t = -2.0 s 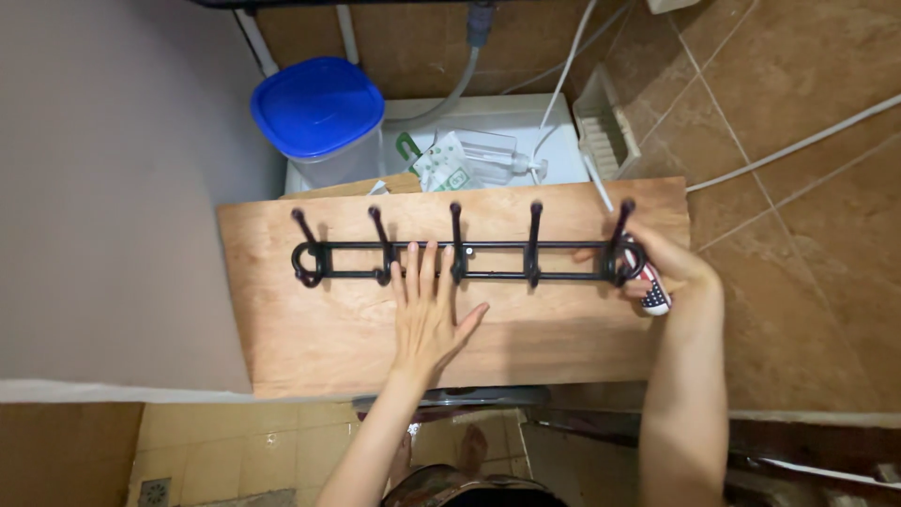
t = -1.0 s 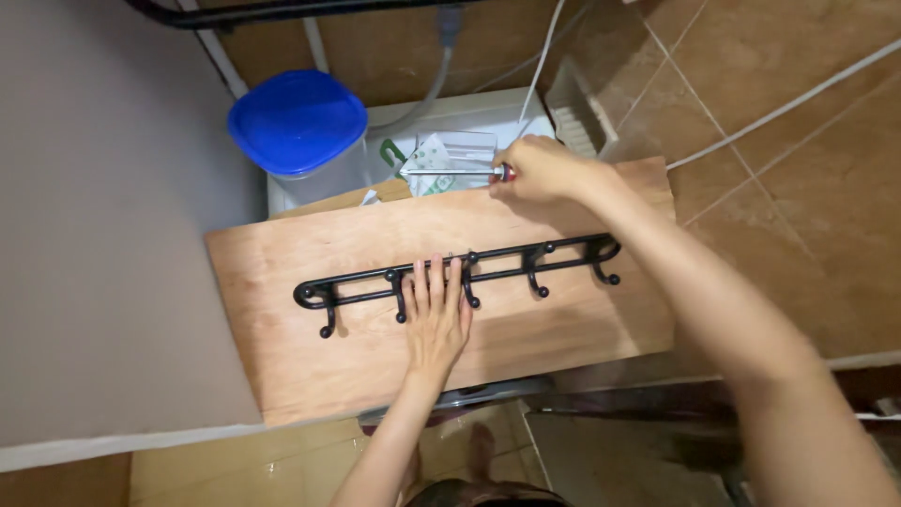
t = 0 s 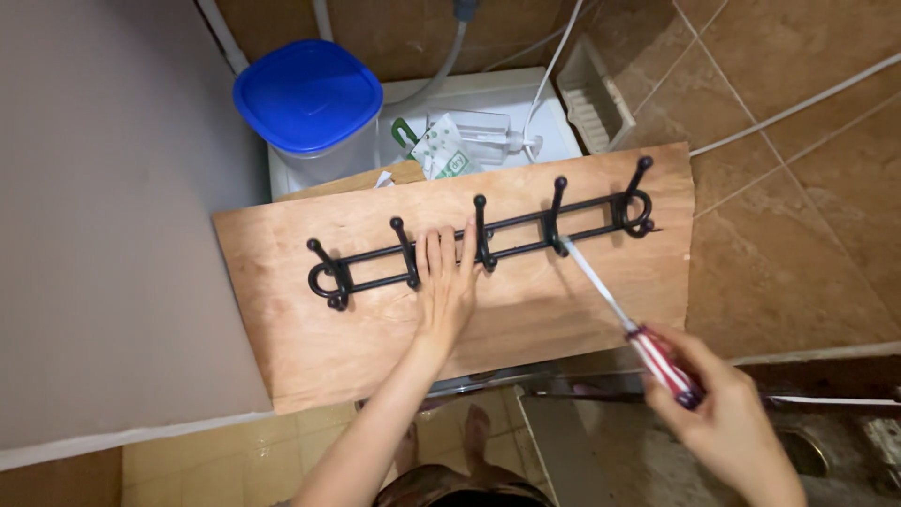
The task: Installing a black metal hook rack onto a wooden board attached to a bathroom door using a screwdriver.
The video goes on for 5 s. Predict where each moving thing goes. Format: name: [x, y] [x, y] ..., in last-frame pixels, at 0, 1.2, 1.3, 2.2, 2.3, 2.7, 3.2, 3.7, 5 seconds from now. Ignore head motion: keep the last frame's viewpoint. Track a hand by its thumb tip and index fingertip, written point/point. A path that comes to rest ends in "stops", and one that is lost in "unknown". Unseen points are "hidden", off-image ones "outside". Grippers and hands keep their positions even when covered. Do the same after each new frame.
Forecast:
screwdriver with stars-and-stripes handle: [636, 332] [542, 265] [536, 260] [548, 242] [549, 239] [558, 243] [565, 232] [557, 239] [560, 226]
small silver screw: hidden [481, 231] [484, 230] [500, 225] stops
left hand: [480, 266]/[467, 220] [482, 258]/[470, 211] [483, 259]/[471, 211] [497, 263]/[488, 215] stops
right hand: [648, 374]/[659, 333] [557, 294]/[558, 268] [550, 289]/[547, 263] [565, 270]/[568, 238] [567, 264]/[589, 237] [582, 279]/[578, 240] [589, 257]/[589, 217] [579, 268]/[576, 235] [584, 238]/[599, 213]

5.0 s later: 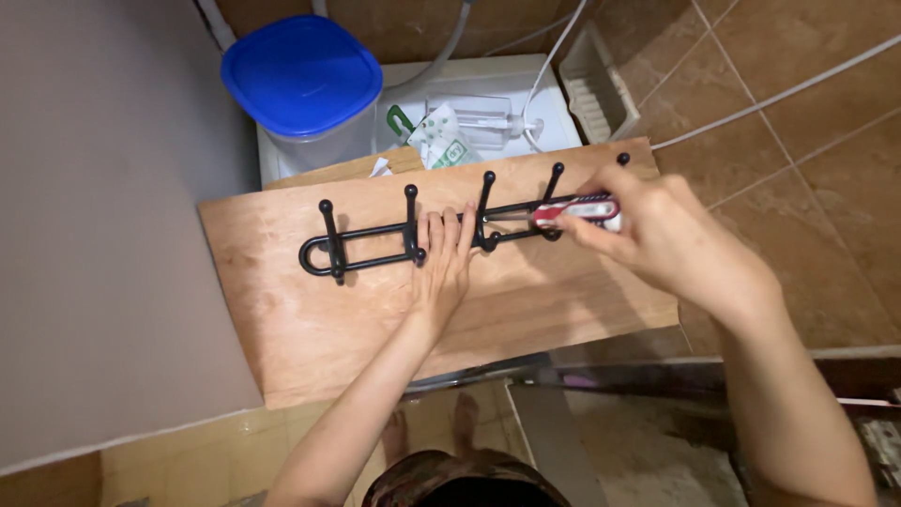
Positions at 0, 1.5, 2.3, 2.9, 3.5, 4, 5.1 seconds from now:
screwdriver with stars-and-stripes handle: [545, 215] [538, 204] [551, 196] [546, 200] [552, 215] [560, 212] [583, 202]
left hand: [475, 247]/[465, 203] [479, 248]/[461, 204] [477, 247]/[460, 203] [479, 241]/[459, 199] [484, 248]/[468, 206] [490, 251]/[469, 208] [496, 251]/[464, 205]
right hand: [570, 228]/[585, 200] [558, 213]/[560, 183] [604, 218]/[571, 200] [575, 213]/[584, 171] [583, 224]/[608, 200] [622, 224]/[602, 179] [638, 218]/[631, 178]

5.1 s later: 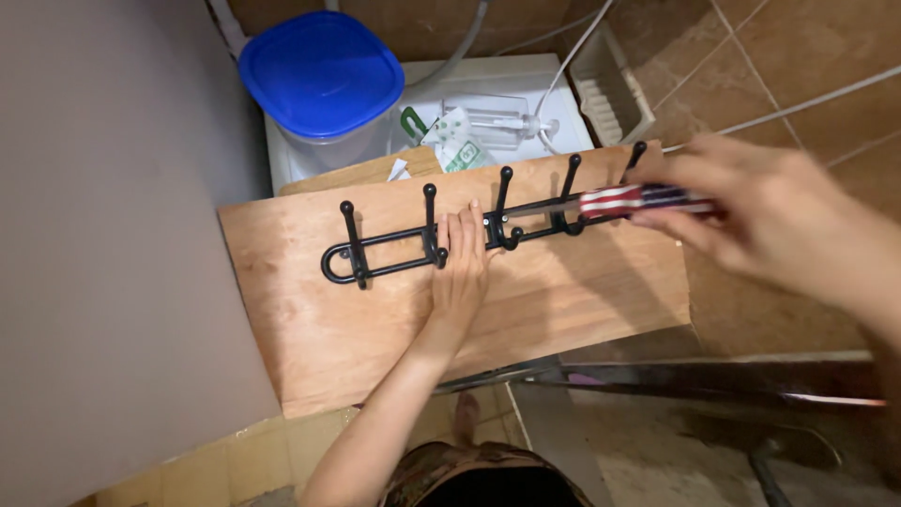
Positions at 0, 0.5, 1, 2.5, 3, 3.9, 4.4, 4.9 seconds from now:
screwdriver with stars-and-stripes handle: [595, 204] [556, 206] [544, 203] [551, 222] [560, 229] [559, 235] [550, 240] [545, 243]
left hand: [501, 248]/[470, 201] [499, 250]/[468, 203] [492, 250]/[467, 205] [462, 217]/[465, 216] [458, 222]/[462, 222] [461, 217]/[465, 217] [467, 209]/[474, 210] [463, 234]/[475, 226]
right hand: [651, 222]/[646, 181] [599, 228]/[584, 192] [587, 226]/[562, 189] [597, 251]/[569, 215] [599, 260]/[572, 220] [589, 261]/[575, 225] [605, 285]/[569, 237] [587, 273]/[562, 239]

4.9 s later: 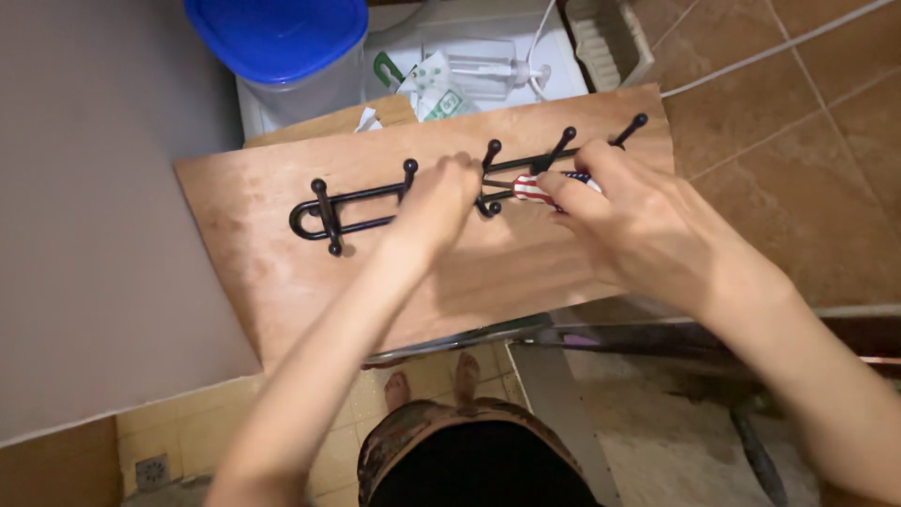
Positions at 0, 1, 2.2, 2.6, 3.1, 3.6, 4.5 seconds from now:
black metal hook rack: [474, 187] [481, 183] [451, 209] stops
screwdriver with stars-and-stripes handle: [527, 187] [538, 183] [538, 178] [537, 171] [620, 154] [610, 257] [507, 96]
small silver screw: [485, 169] [479, 176] [487, 176] [467, 178] [442, 202] stops
left hand: [455, 188]/[467, 178] [455, 196]/[455, 165] [487, 248]/[486, 237] [512, 295]/[517, 276] [489, 329]/[489, 315] [374, 319]/[372, 321] [425, 307]/[458, 318]
right hand: [574, 217]/[545, 182] [561, 207]/[574, 173] [549, 196]/[569, 171] [556, 202]/[558, 166] [675, 141]/[707, 119] [593, 260]/[604, 260] [487, 111]/[504, 106]

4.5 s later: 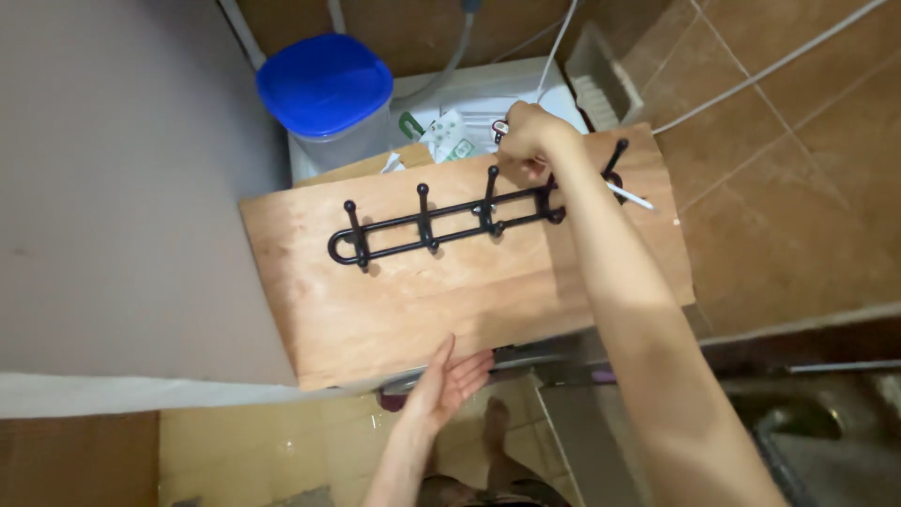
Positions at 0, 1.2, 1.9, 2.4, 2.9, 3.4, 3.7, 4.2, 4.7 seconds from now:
black metal hook rack: [483, 217] [455, 233] [484, 218] [578, 200] outside hidden hidden hidden hidden
wooden board: [473, 255] [441, 280] [498, 267] [593, 266] outside outside outside hidden hidden
screwdriver with stars-and-stripes handle: [521, 142] [521, 151] [586, 129] [793, 291] outside hidden hidden hidden hidden
small silver screw: hidden [495, 212] [515, 181] [541, 143] [810, 268] outside outside hidden hidden
small silver screw: [476, 210] [447, 223] [472, 210] [570, 193] outside hidden hidden hidden hidden
left hand: [448, 341]/[479, 353] [456, 359]/[475, 364] [465, 369]/[480, 386] [506, 350]/[526, 342] [602, 415]/[622, 415] outside outside outside unknown
right hand: [504, 155]/[519, 151] [514, 156]/[511, 154] [524, 126]/[539, 112] unknown

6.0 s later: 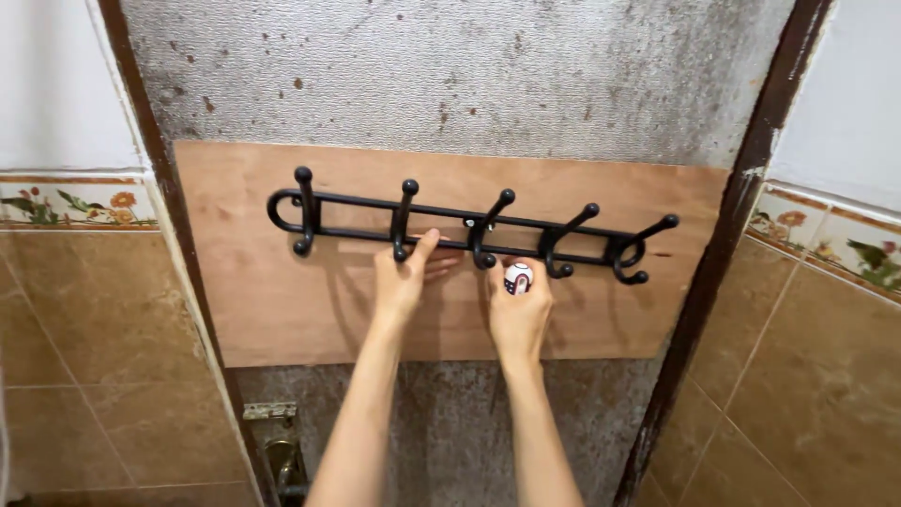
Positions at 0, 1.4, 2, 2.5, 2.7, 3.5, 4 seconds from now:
wooden board: [443, 263] [450, 274] [456, 271] [457, 274] [454, 278] [438, 263] [444, 259]
small silver screw: [469, 223] [468, 237] [468, 240] [467, 244] [467, 247] [454, 220] hidden
left hand: [432, 236]/[443, 241] [432, 232]/[449, 266] [465, 281]/[455, 276] [473, 279]/[458, 246] [469, 278]/[457, 249] [460, 257]/[448, 224] [462, 250]/[452, 218]
right hand: [492, 261]/[508, 262] [498, 242]/[505, 270] [504, 244]/[510, 268] [505, 248]/[510, 262] [505, 252]/[511, 262] [494, 242]/[504, 261] [496, 245]/[508, 257]

